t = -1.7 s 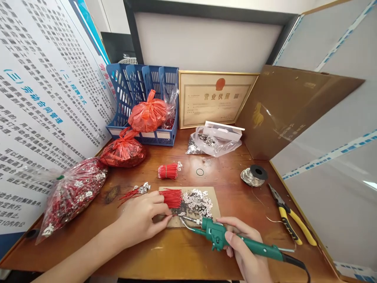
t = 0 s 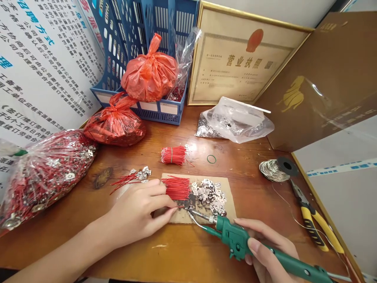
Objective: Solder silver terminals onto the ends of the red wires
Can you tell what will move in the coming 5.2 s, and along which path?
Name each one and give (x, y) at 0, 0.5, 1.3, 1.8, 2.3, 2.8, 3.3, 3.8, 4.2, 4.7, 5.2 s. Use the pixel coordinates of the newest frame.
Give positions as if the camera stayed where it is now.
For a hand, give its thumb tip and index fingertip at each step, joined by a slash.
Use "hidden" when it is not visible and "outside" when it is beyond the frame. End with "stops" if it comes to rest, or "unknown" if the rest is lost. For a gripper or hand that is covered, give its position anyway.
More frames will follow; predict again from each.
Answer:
green soldering gun: (252, 247) (252, 249) (252, 253) (253, 248) (253, 247) (262, 240) (264, 242) (266, 243) (268, 240) (282, 227) (278, 227)
short red wire: (177, 208) (177, 209) (178, 210) (177, 209) (177, 208) (178, 208) (178, 210) (176, 211) (133, 179) hidden hidden
small silver terminal: (190, 208) (190, 208) (190, 208) (190, 208) (190, 208) (190, 208) (190, 208) (190, 209) (144, 176) hidden hidden
left hand: (174, 204)/(174, 210) (175, 205)/(174, 212) (175, 205)/(175, 211) (175, 207)/(174, 212) (176, 206)/(175, 211) (175, 206)/(175, 211) (174, 207)/(175, 212) (174, 209)/(177, 213) (124, 183)/(132, 176) (213, 223)/(214, 221) (209, 224)/(213, 219)

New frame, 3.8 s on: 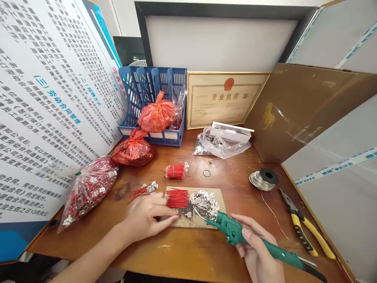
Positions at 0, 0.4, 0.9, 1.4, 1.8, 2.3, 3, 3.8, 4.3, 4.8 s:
green soldering gun: (246, 237) (248, 235) (259, 224) (259, 226) (257, 225) (257, 224) (251, 228) hidden hidden (235, 244)
short red wire: (178, 215) (146, 190) hidden hidden hidden hidden hidden hidden hidden hidden
small silver terminal: (189, 215) (154, 188) hidden hidden hidden hidden hidden hidden hidden hidden
short red wire: hidden hidden hidden hidden hidden hidden (177, 196) (174, 213) stops
small silver terminal: hidden hidden hidden (207, 224) (197, 225) (189, 220) (188, 214) stops
left hand: (176, 213)/(178, 217) (140, 193)/(146, 188) (205, 223)/(207, 223) (204, 226)/(208, 223) (197, 219)/(195, 223) (189, 213)/(189, 213) (175, 196)/(177, 199) (171, 211)/(173, 215) (174, 210)/(172, 216) (175, 212)/(173, 218)
right hand: (242, 225)/(232, 217) (246, 224)/(235, 215) (260, 214)/(247, 206) (258, 215)/(245, 206) (259, 216)/(245, 207) (257, 215)/(245, 207) (249, 219)/(240, 210) unknown

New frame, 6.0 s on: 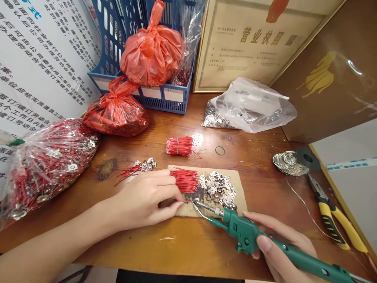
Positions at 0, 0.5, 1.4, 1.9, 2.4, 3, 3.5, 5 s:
green soldering gun: (262, 241) (262, 241) (262, 240) (263, 240) (262, 241) (268, 238) (273, 237) (279, 231)
short red wire: (183, 202) (183, 201) (183, 201) (183, 201) (183, 201) (183, 202) (183, 200) (131, 174)
small silver terminal: (196, 200) (196, 200) (196, 200) (196, 200) (196, 200) (196, 200) (196, 200) (149, 174)
left hand: (179, 199)/(178, 205) (181, 197)/(179, 202) (181, 197)/(180, 203) (181, 197)/(179, 203) (181, 197)/(180, 202) (180, 197)/(180, 202) (179, 197)/(179, 204) (124, 177)/(128, 175)
right hand: (254, 232)/(244, 216) (252, 231)/(243, 215) (254, 229)/(244, 217) (254, 229)/(244, 217) (255, 228)/(246, 217) (269, 228)/(253, 213) (272, 226)/(252, 211) (282, 220)/(259, 203)

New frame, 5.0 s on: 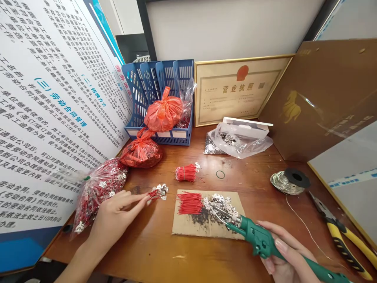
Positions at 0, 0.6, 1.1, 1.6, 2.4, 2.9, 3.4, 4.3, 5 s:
green soldering gun: (276, 248) (283, 242) (285, 237) (286, 241) (285, 240) (284, 240) (283, 239) (281, 240) (284, 244)
short red wire: hidden hidden hidden hidden hidden hidden hidden (190, 203) (186, 195)
small silver terminal: hidden hidden hidden hidden (214, 229) (211, 225) (206, 222) stops
left hand: (147, 200)/(149, 198) (158, 203)/(151, 213) (216, 217)/(212, 215) (207, 220)/(212, 223) (212, 227)/(212, 229) (210, 226)/(211, 226) (191, 203)/(195, 199) (188, 201)/(189, 206) (186, 195)/(185, 199)
right hand: (274, 235)/(258, 222) (287, 228)/(267, 214) (292, 224)/(269, 212) (290, 228)/(269, 214) (290, 231)/(269, 216) (289, 229)/(268, 216) (288, 230)/(268, 217) (285, 229)/(267, 217) (288, 233)/(269, 221)

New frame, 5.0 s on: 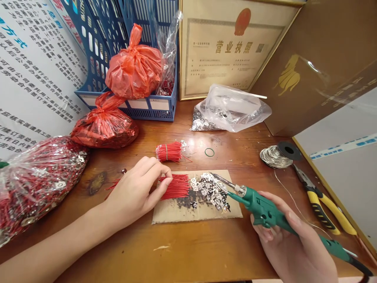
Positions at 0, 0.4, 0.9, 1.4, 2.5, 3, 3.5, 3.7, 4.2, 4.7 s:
green soldering gun: (278, 219) (279, 220) (275, 223) (274, 225) hidden (264, 243) stops
short red wire: (168, 178) (181, 201) (180, 204) (180, 205) (178, 210) stops
left hand: (168, 178)/(167, 183) (174, 201)/(180, 201) (176, 204)/(177, 206) (177, 204)/(178, 205) (175, 206)/(173, 214) stops
right hand: (286, 209)/(262, 196) (283, 206)/(261, 195) (280, 213)/(259, 198) (278, 214)/(258, 198) unknown

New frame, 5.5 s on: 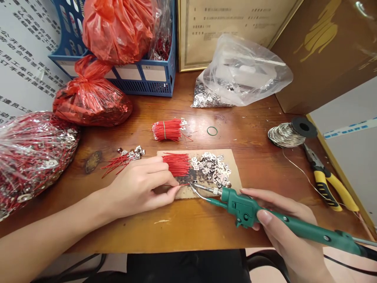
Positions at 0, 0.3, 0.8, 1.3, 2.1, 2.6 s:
green soldering gun: (264, 216) (264, 216) (263, 216) (263, 215) (272, 212) (273, 212)
right hand: (253, 207)/(243, 194) (253, 207)/(243, 194) (251, 205)/(243, 194) (251, 207)/(243, 194) (267, 200)/(251, 186) (269, 202)/(253, 187)

